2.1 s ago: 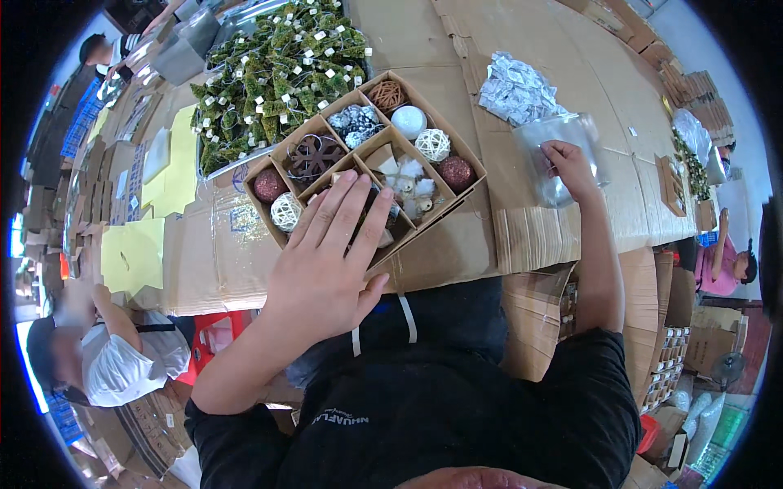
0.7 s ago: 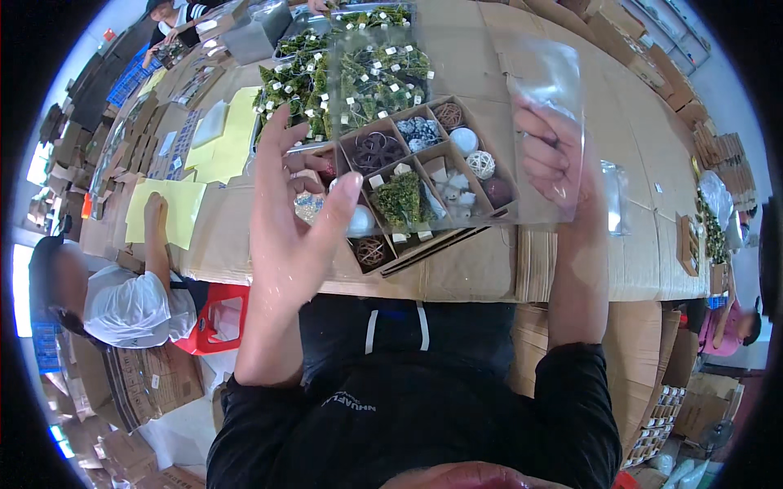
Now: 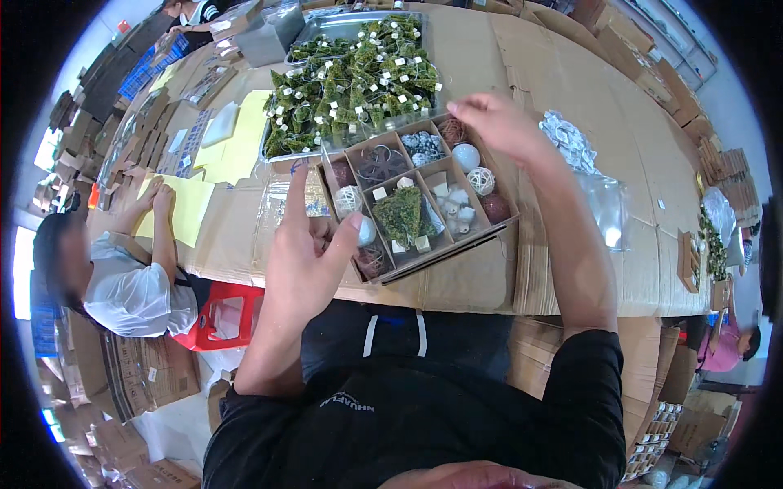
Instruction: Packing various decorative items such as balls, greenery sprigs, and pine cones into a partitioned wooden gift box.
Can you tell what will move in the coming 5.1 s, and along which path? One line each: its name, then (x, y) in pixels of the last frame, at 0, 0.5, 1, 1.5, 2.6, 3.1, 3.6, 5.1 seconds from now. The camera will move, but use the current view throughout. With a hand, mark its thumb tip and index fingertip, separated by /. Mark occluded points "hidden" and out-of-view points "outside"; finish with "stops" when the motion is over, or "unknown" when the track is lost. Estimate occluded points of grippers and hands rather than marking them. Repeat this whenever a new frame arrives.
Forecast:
partitioned gift box of ornaments: (416, 196) (412, 194) (367, 198) (197, 214) (204, 235) stops
clear plastic lid: (410, 189) (411, 192) (367, 195) (194, 213) (202, 235) stops
partitioned gift box of ornaments: hidden hidden (490, 187) (490, 187) (411, 210) (379, 212) (395, 203) (401, 209)
left hand: (348, 221)/(301, 178) (341, 197)/(332, 201) (265, 199)/(261, 186) (201, 226)/(207, 228) (308, 157)/(305, 165) (282, 179)/(299, 177) (304, 216)/(338, 208) (332, 244)/(327, 248)
right hand: (449, 107)/(455, 111) (450, 117)/(452, 127) (572, 170)/(564, 163) (536, 191)/(523, 187) (483, 263)/(474, 264) (437, 308)/(425, 302) (460, 259)/(451, 256) (404, 38)/(407, 43)

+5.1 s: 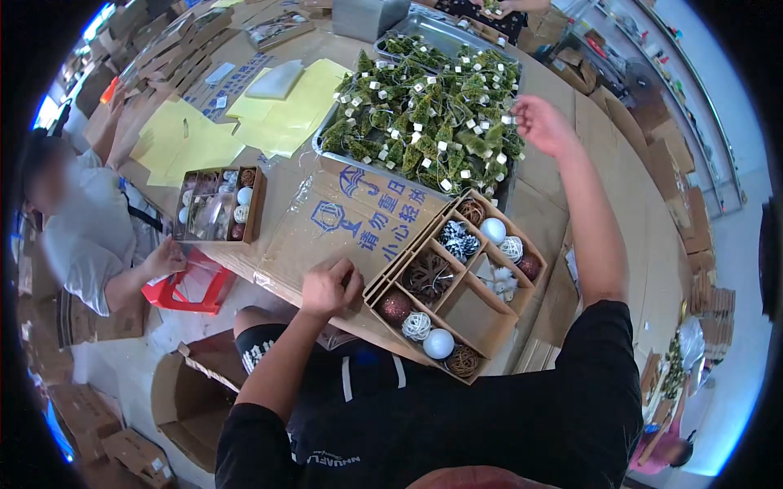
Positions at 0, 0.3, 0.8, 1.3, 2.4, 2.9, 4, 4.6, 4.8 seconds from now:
bunch of miniature green trees: hidden hidden hidden (487, 138) (478, 288) (489, 320) (482, 374) (515, 357) (507, 319)
left hand: (357, 273)/(349, 274) (355, 273)/(346, 275) (353, 273)/(345, 275) (355, 273)/(346, 274) (491, 294)/(489, 248) (519, 319)/(519, 311) (506, 387)/(508, 376) (507, 356)/(525, 327) (499, 339)/(511, 292)
right hand: (518, 98)/(517, 104) (526, 81)/(516, 80) (532, 83)/(525, 81) (481, 121)/(481, 122) (550, 239)/(524, 188) (506, 355)/(526, 348) (508, 407)/(517, 400) (504, 372)/(533, 351) (522, 319)/(523, 301)

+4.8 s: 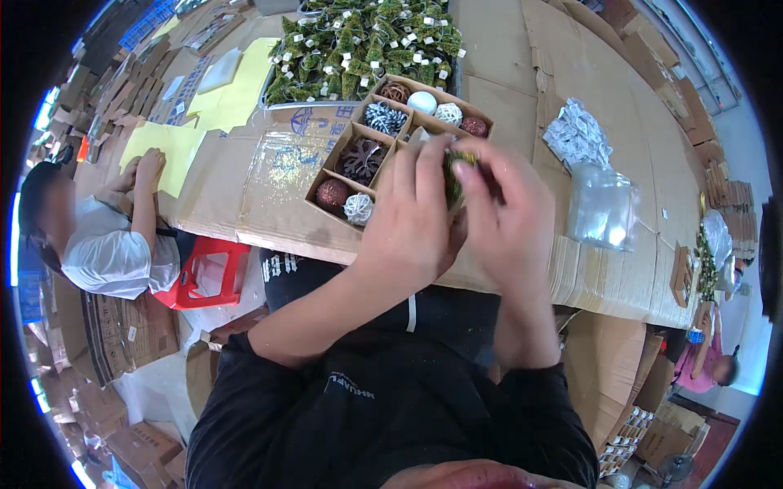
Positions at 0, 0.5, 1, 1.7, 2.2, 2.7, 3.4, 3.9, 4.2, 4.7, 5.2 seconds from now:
bunch of miniature green trees: (455, 177) (430, 201) (426, 191) stops
bunch of miniature green trees: hidden hidden hidden hidden hidden hidden hidden hidden (415, 46) (436, 26) (344, 54)
left hand: (458, 205)/(440, 140) (431, 249)/(408, 176) (439, 249)/(421, 191) (311, 181)/(304, 189) (311, 184)/(304, 191) (310, 181)/(304, 188) (318, 183)/(310, 186) (316, 183)/(309, 187) (316, 180)/(310, 185) (315, 178)/(310, 183) (302, 104)/(274, 86)
right hand: (465, 167)/(459, 147) (423, 178)/(412, 172) (433, 82)/(434, 81) (389, 87)/(392, 82) (381, 74)/(389, 75) (408, 1)/(409, 6) (401, 6)/outside (413, 12)/(407, 10) (415, 28)/(406, 28) outside outside

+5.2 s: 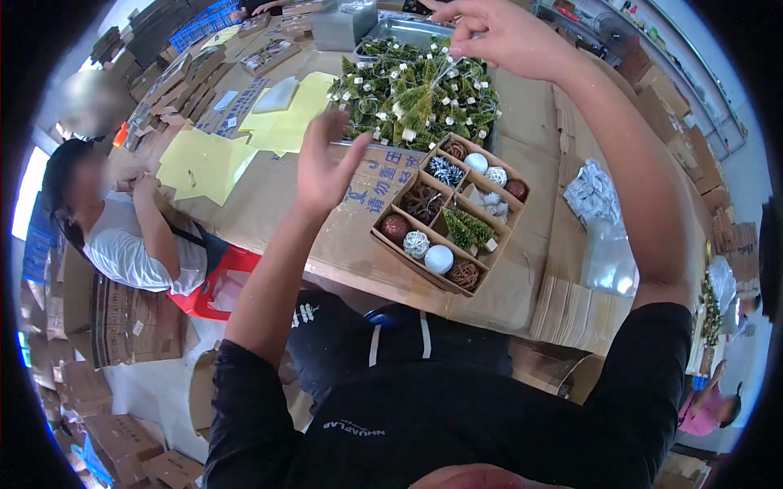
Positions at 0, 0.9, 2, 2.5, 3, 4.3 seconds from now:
bunch of miniature green trees: (417, 108) (441, 221) (479, 217) (480, 227) (476, 232) (472, 234)
left hand: (371, 144)/(347, 122) (468, 212)/(468, 196) (469, 278)/(483, 224) (474, 268)/(484, 202) (481, 298)/(474, 214) (475, 279)/(473, 209)
right hand: (458, 46)/(440, 21) (475, 270)/(485, 247) (466, 185)/(461, 189) (492, 224)/(497, 225) (485, 246)/(499, 253) (487, 246)/(492, 235)

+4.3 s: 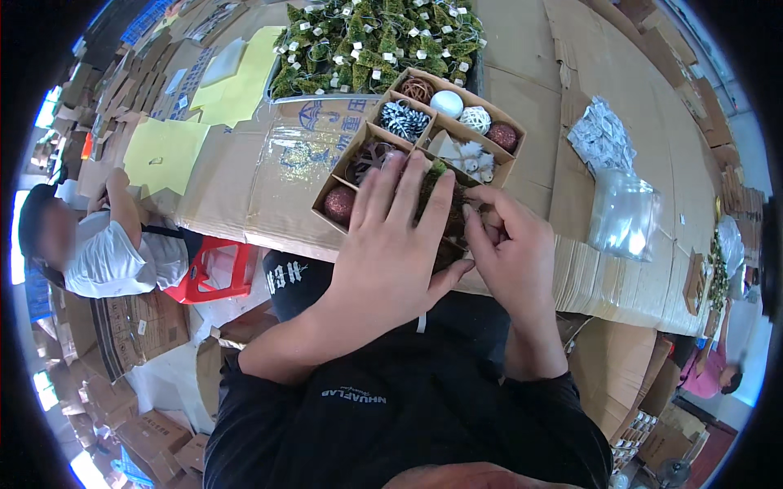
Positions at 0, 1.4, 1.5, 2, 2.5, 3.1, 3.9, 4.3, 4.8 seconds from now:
bunch of miniature green trees: (448, 202) (451, 197) (451, 198) (453, 208) (468, 212) (457, 218) stops
small white sachet: hidden hidden hidden hidden (606, 116) (517, 110) (461, 183) stops
left hand: (455, 259)/(445, 172) (438, 239)/(439, 176) (437, 238)/(427, 170) (467, 276)/(460, 190) (464, 267)/(466, 192) (460, 262)/(455, 192) (460, 260)/(456, 192) (456, 261)/(453, 185) (458, 260)/(460, 185)
right hand: (469, 216)/(475, 201) (465, 212)/(475, 199) (460, 215)/(473, 203) (500, 193)/(502, 180) (607, 120)/(611, 121) (546, 129)/(542, 130) (612, 194)/(625, 198) (604, 208)/(598, 205) (605, 208)/(599, 206)

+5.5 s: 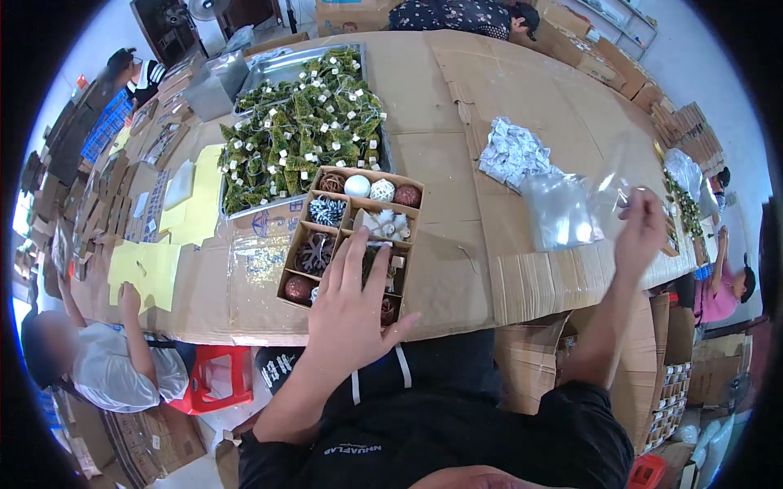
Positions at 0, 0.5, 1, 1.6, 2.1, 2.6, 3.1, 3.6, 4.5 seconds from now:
partitioned gift box of ornaments: (354, 242) (354, 242) (354, 242) (349, 258) (345, 266) (360, 251) (356, 250) (310, 248) (159, 254)
bunch of miniature green trees: hidden (373, 269) (373, 269) (373, 269) (373, 269) (373, 269) (373, 269) (343, 258) (161, 252)
bunch of miniature green trees: (377, 265) (372, 265) (372, 265) (372, 265) (372, 265) (372, 265) (372, 265) (342, 254) (160, 250)
clear plastic lid: (615, 189) (375, 267) (349, 242) (350, 257) (348, 262) (364, 245) (363, 242) (309, 246) (153, 255)
left hand: (409, 311)/(384, 250) (274, 278)/(282, 212) (310, 301)/(278, 266) (273, 299)/(263, 278) (296, 289)/(295, 280) (306, 274)/(299, 270) (290, 275)/(276, 255) (246, 273)/(267, 264) (155, 303)/(168, 291)
right hand: (635, 197)/(628, 192) (486, 205)/(472, 210) (401, 148)/(396, 143) (384, 198)/(391, 181) (373, 230)/(384, 173) (411, 190)/(418, 171) (453, 179)/(440, 181) (491, 170)/(477, 162) (528, 191)/(520, 180)

